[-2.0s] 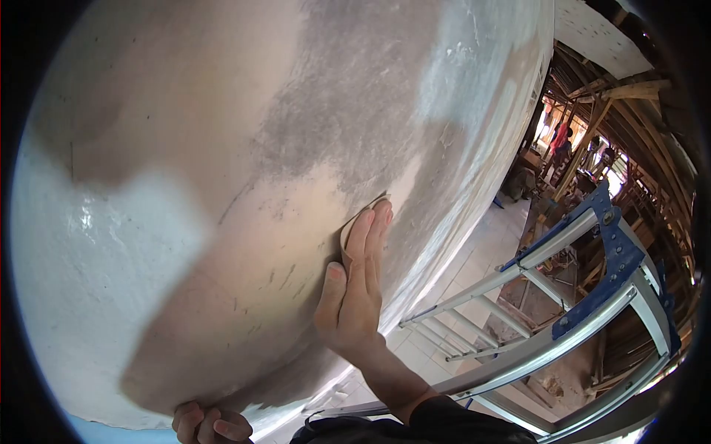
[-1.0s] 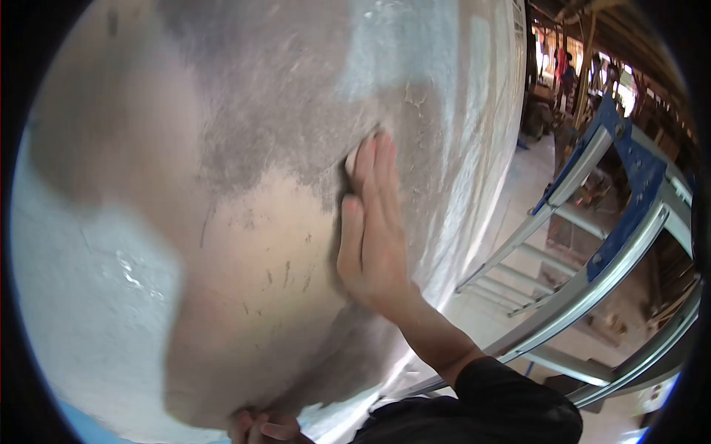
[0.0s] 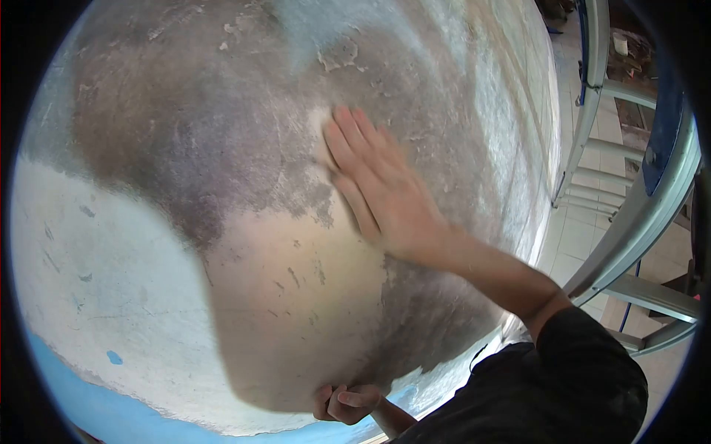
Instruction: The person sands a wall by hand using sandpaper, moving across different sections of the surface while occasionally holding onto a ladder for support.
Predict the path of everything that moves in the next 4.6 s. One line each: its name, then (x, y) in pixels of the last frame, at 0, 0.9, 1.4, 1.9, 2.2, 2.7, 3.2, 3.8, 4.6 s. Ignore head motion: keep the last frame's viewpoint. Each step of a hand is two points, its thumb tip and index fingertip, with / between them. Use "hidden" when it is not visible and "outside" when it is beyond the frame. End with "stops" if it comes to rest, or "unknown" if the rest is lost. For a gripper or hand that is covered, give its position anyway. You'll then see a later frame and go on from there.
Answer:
folded piece of sandpaper: (342, 139) (329, 130) (474, 257) (473, 300) (451, 295) (336, 197) (329, 135) (337, 146) (341, 160)
left hand: (338, 397)/(342, 391) (338, 398)/(341, 392) (362, 377)/(367, 375) (478, 307)/(476, 297) (432, 319)/(445, 281) (368, 233)/(365, 186) (362, 172)/(353, 122) (350, 189)/(354, 144) (346, 195)/(354, 159)
right hand: (345, 179)/(334, 120) (341, 175)/(331, 120) (480, 255)/(471, 251) (497, 278)/(501, 256) (508, 274)/(501, 262) (527, 263)/(516, 255) (538, 253)/(527, 246) stops

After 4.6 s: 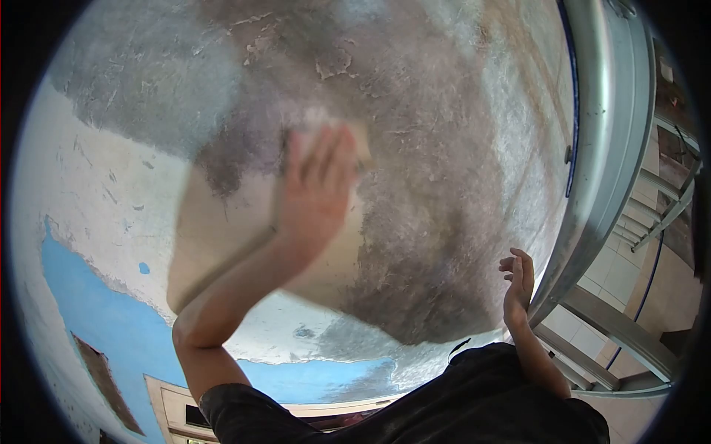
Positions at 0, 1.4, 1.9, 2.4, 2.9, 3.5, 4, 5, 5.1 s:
folded piece of sandpaper: (333, 145) (296, 110) (328, 145) (295, 95) (298, 132) (327, 100) (327, 113) (308, 109) (312, 102)
left hand: (335, 172)/(343, 146) (303, 144)/(310, 106) (341, 178)/(343, 143) (306, 139)/(314, 109) (313, 161)/(314, 127) (337, 140)/(341, 106) (344, 145)/(343, 113) (320, 145)/(320, 109) (323, 139)/(324, 103)

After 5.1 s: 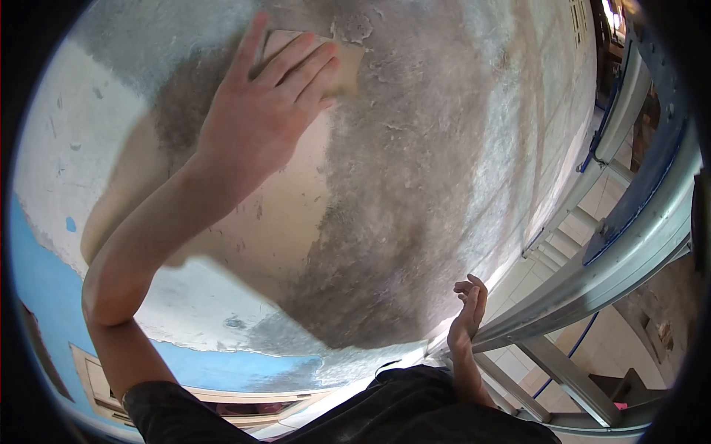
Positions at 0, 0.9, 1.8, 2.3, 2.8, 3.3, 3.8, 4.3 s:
folded piece of sandpaper: (314, 63) (328, 138) (419, 293) (403, 284) (360, 135) (318, 80) (314, 95) (311, 151)
left hand: (311, 110)/(328, 68) (329, 166)/(344, 126) (401, 312)/(405, 300) (326, 308)/(317, 291) (240, 326)/(238, 315) (247, 327)/(246, 317) stops
right hand: (476, 288)/(468, 276) (474, 290)/(465, 278) (418, 301)/(431, 265) (407, 268)/(415, 267) (344, 136)/(352, 107) (304, 117)/(318, 69) (297, 130)/(315, 79) (295, 178)/(304, 131)

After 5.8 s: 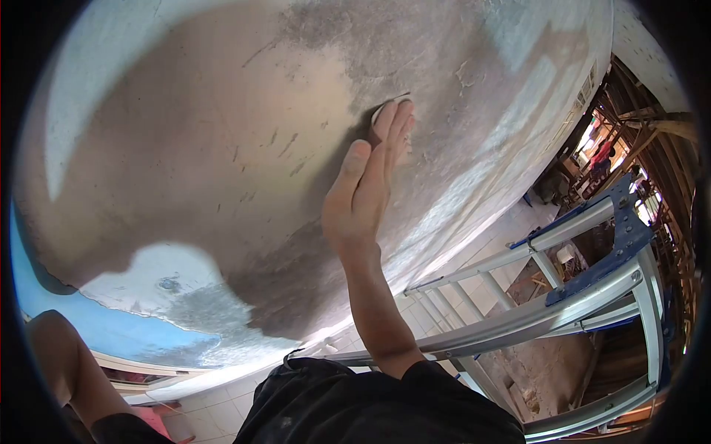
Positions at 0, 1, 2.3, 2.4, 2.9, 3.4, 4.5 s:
folded piece of sandpaper: (388, 115) (414, 113) (408, 114) (407, 114) (411, 113) (388, 134) (424, 99)
right hand: (366, 145)/(400, 105) (386, 137)/(418, 106) unknown

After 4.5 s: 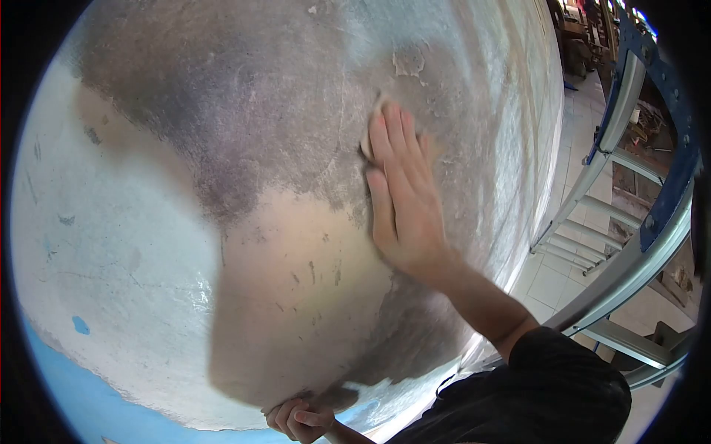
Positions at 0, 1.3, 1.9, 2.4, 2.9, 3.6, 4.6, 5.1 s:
folded piece of sandpaper: (384, 135) (385, 205) (376, 166) (358, 154) (383, 190) (382, 152) (385, 197) (383, 158)
left hand: (293, 412)/(302, 408) (292, 413)/(303, 408) (293, 414)/(304, 409) (290, 412)/(304, 409) (291, 412)/(304, 409) (312, 399)/(324, 394) (340, 373)/(338, 362) (343, 370)/(327, 351)
right hand: (375, 176)/(376, 120) (362, 235)/(364, 176) (345, 226)/(374, 142) (307, 234)/(339, 129) (345, 249)/(372, 164) (342, 218)/(378, 127) (349, 259)/(376, 173) (352, 223)/(380, 138)

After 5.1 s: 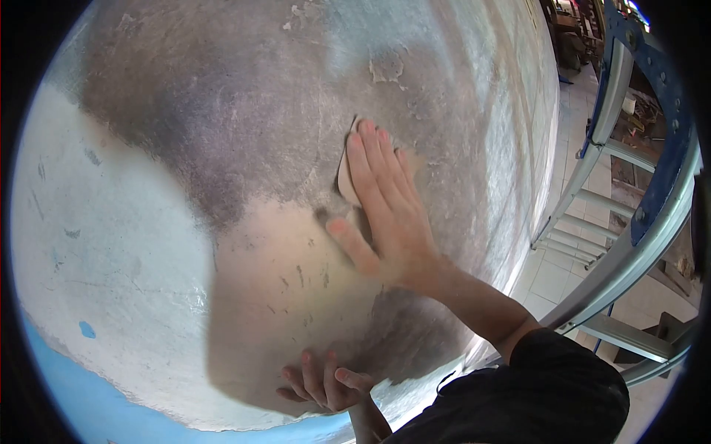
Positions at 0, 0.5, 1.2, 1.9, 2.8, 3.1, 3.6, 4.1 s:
folded piece of sandpaper: (362, 164) (401, 183) (368, 162) (384, 159) (371, 227) (370, 177) (370, 221) (362, 169)
left hand: (338, 370)/(322, 351) (398, 385)/(347, 398) (423, 386)/(364, 394) (375, 395)/(377, 359) unknown
right hand: (335, 228)/(359, 145) (376, 229)/(403, 163) (340, 221)/(364, 143) (352, 216)/(380, 144) (345, 271)/(363, 199) (341, 230)/(365, 155) (342, 269)/(365, 195) (337, 230)/(356, 146)

